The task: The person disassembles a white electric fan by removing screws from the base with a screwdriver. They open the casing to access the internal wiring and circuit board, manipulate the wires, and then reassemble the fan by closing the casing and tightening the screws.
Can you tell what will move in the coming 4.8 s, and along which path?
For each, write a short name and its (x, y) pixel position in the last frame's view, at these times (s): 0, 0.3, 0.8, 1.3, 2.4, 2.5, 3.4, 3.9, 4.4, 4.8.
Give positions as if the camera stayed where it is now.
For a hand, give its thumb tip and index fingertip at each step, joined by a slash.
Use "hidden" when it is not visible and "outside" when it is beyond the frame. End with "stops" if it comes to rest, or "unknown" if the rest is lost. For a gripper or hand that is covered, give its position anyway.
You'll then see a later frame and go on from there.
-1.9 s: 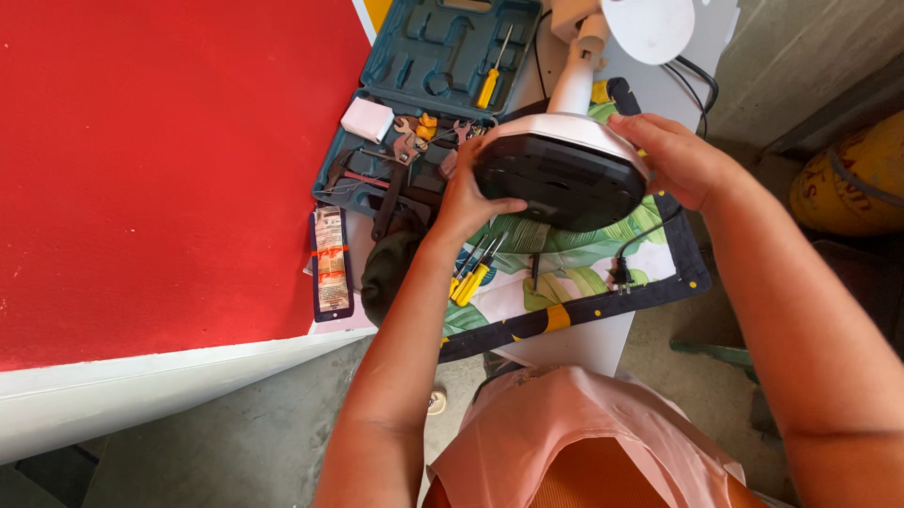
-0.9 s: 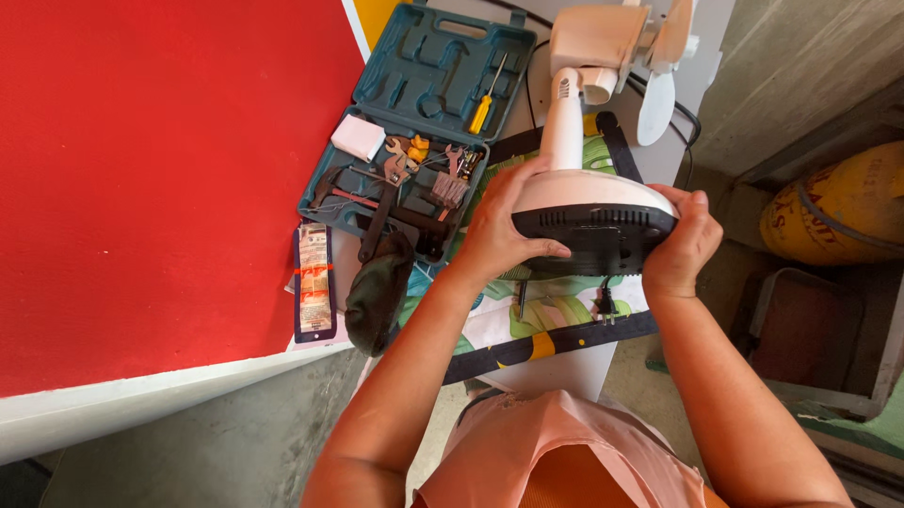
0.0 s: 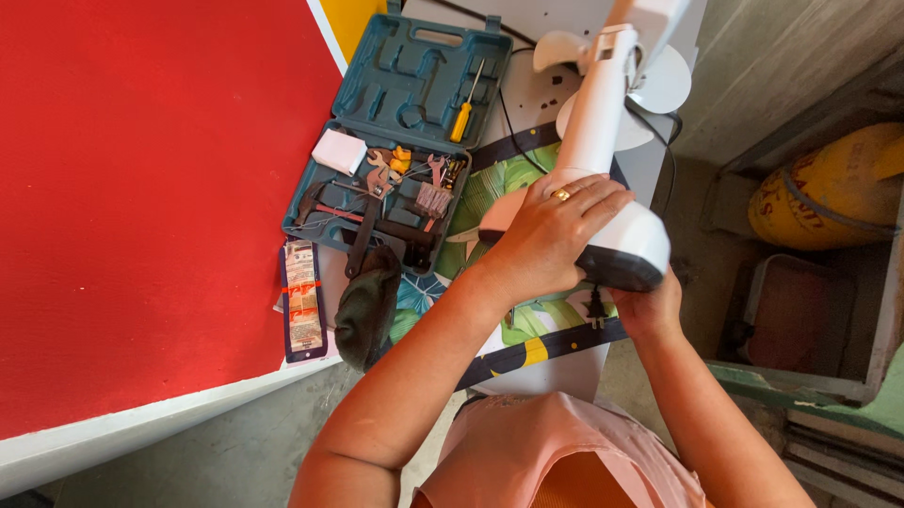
white electric fan: (588, 152) (598, 152) (617, 154) (617, 154) (624, 154) (627, 153) (619, 156) (614, 159) (614, 153) (608, 160)
yellow screwdriver with black collar: (466, 305) (466, 305) (466, 305) (472, 301) (549, 200) (552, 201) (490, 202) (479, 192) (469, 202) hidden
left hand: (582, 254)/(629, 194) (593, 264)/(642, 183) (452, 279)/(436, 274) (478, 326)/(456, 300) (531, 143)/(543, 148) (530, 143)/(544, 149) (514, 183)/(514, 194) (437, 131)/(461, 174) (438, 134)/(452, 169) (516, 291)/(500, 288)
right hand: (662, 238)/(639, 218) (595, 279)/(641, 200) (609, 276)/(645, 202) (604, 277)/(644, 204) (620, 267)/(642, 205) (620, 267)/(642, 206) (639, 251)/(635, 206) (636, 249)/(635, 205) (634, 250)/(637, 204) (647, 244)/(635, 206)

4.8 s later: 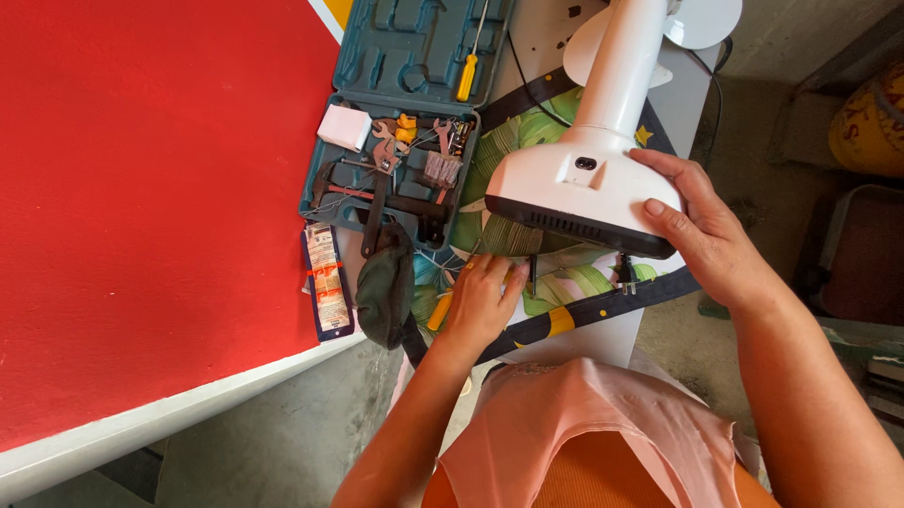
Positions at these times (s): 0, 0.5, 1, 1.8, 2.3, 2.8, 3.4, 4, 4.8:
white electric fan: (607, 116) (596, 108) (598, 113) (599, 127) (608, 122) (606, 119) (571, 110) (570, 100) (576, 98)
left hand: (522, 264)/(506, 261) (538, 223)/(514, 196) (526, 237)/(517, 214) (517, 252)/(502, 236) (522, 263)/(487, 239) (530, 262)/(503, 239) (516, 238)/(463, 201) (547, 235)/(523, 181) (547, 247)/(537, 217)
right hand: (652, 209)/(642, 165) (677, 219)/(649, 170) (624, 187)/(588, 195) (627, 203)/(600, 205) (638, 196)/(607, 195) (640, 194)/(615, 193) (645, 192)/(604, 192) (601, 223)/(612, 161) (569, 241)/(583, 177)

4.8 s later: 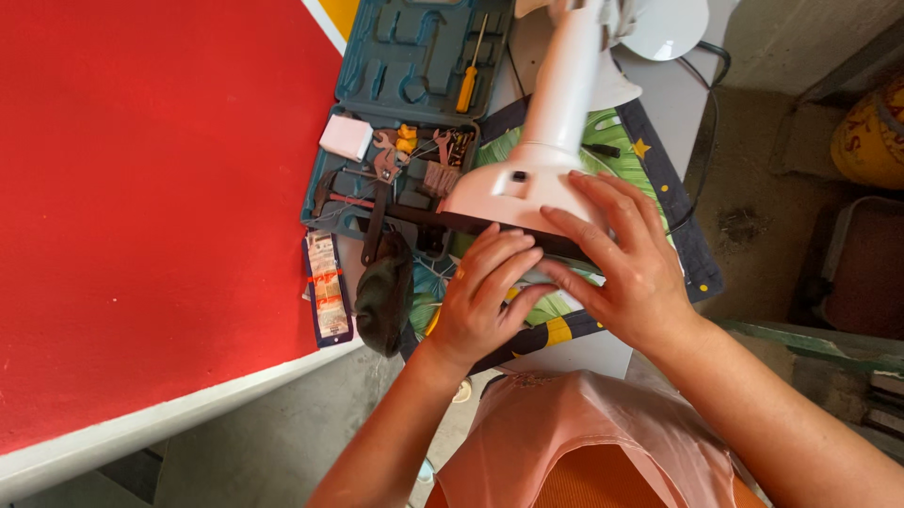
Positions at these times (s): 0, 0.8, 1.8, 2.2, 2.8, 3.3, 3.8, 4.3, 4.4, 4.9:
white electric fan: (554, 130) (568, 134) (565, 137) (567, 138) (571, 132) (578, 131) stops
yellow screwdriver with black collar: (510, 295) (510, 295) (478, 278) (501, 293) (535, 294) (485, 157) (520, 156) (494, 167) (492, 172) (497, 161)
left hand: (530, 274)/(517, 247) (470, 308)/(459, 298) (483, 288)/(478, 270) (500, 296)/(513, 277) (546, 298)/(544, 279) (435, 93)/(468, 117) (467, 86)/(479, 148) (418, 102)/(442, 155) (416, 106)/(439, 157) (407, 111)/(438, 161)
right hand: (550, 270)/(560, 209) (572, 257)/(583, 236) (572, 259)/(586, 237) (572, 258)/(586, 236) (571, 261)/(583, 236) (575, 262)/(589, 237) (571, 263)/(587, 237) (573, 266)/(583, 237) (573, 267)/(582, 237) (572, 267)/(575, 236)

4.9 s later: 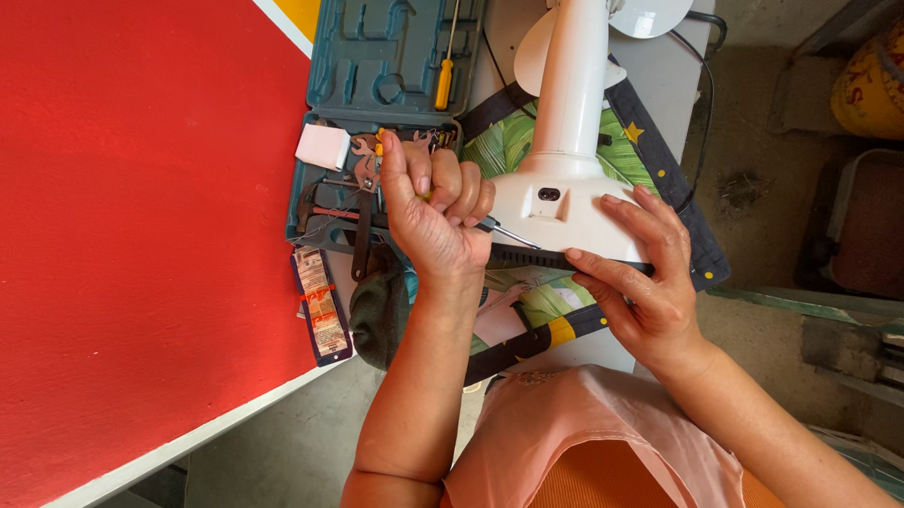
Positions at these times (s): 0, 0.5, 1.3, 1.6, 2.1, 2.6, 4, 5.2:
yellow screwdriver with black collar: (470, 216) (473, 220) (491, 312) (521, 333) (553, 339) (603, 189) (499, 225) (497, 217)
left hand: (377, 140)/(416, 188) (384, 144)/(423, 193) (527, 296)/(532, 295) (532, 376)/(529, 356) (593, 310)/(574, 310) (649, 161)/(622, 193) (478, 171)/(492, 229) (505, 169)/(510, 222)
right hand: (572, 282)/(571, 253) (573, 283)/(573, 253) (555, 277)/(545, 223) (548, 273)/(557, 231) (555, 263)/(565, 234) (560, 268)/(578, 222) (557, 267)/(593, 215) (557, 270)/(592, 217)

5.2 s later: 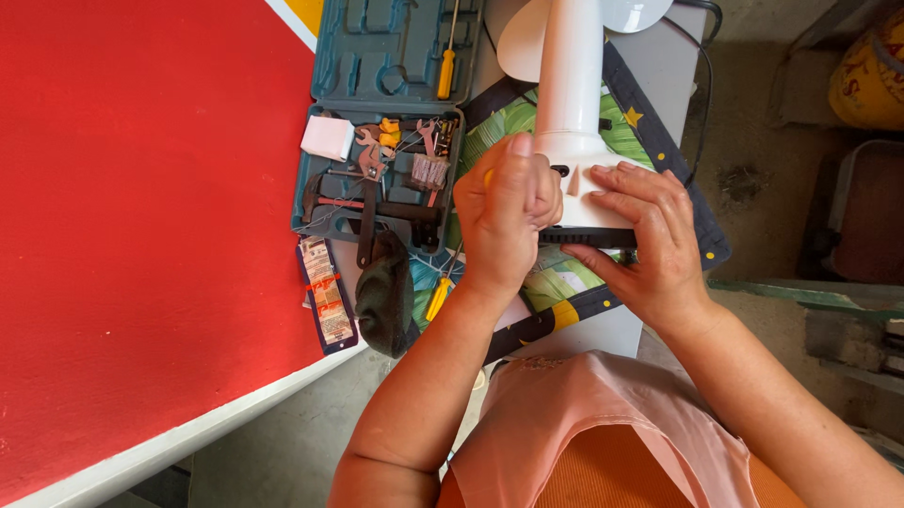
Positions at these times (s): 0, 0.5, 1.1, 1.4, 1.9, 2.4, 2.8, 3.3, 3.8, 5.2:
yellow screwdriver with black collar: (506, 192) (480, 207) (507, 208) (492, 212) (434, 215) (441, 219) (435, 218) (452, 196) (455, 203) (534, 176)
left hand: (514, 143)/(519, 197) (436, 156)/(460, 203) (468, 131)/(483, 189) (422, 157)/(446, 203) (355, 165)/(397, 215) (406, 173)/(430, 220) (389, 176)/(417, 223) (395, 112)/(419, 168) (395, 128)/(421, 180) (446, 262)/(437, 258)
right hand: (564, 250)/(598, 194) (566, 252)/(600, 196) (569, 253)/(604, 199) (571, 254)/(604, 199) (579, 249)/(614, 198) (578, 251)/(611, 198) (577, 250)/(607, 198) (575, 253)/(600, 198) (555, 253)/(561, 191) (520, 214)/(533, 203)

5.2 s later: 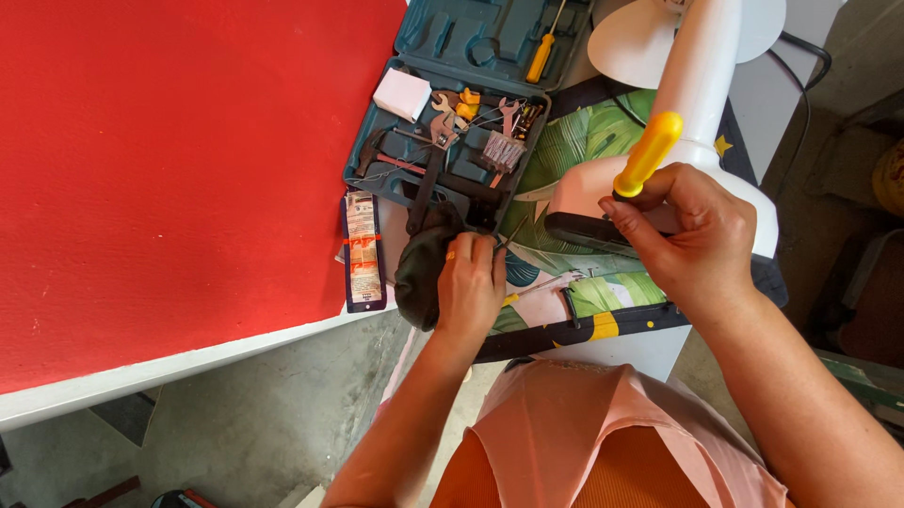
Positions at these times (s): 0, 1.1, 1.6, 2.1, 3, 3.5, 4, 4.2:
yellow screwdriver with black collar: (638, 169) (617, 172) (618, 173) (622, 174) (610, 187) (630, 171) (641, 166) (631, 169)
adjustable wrench with black handle: (434, 165) (367, 124) (366, 182) (368, 202) (607, 110) (584, 167) (582, 154) (584, 157)
dark green cloth: (422, 268) (395, 224) (457, 267) (433, 207) (385, 167) stops
left hand: (497, 243)/(489, 238) (379, 148)/(379, 126) (400, 209)/(386, 198) (384, 213)/(373, 213) (570, 195)/(615, 106) (559, 215)/(586, 145) (569, 207)/(590, 140) (569, 207)/(590, 143)
right hand: (611, 204)/(629, 196) (589, 205)/(611, 198) (589, 206)/(613, 200) (590, 207)/(613, 201) (589, 214)/(610, 204) (607, 206)/(624, 200) stops

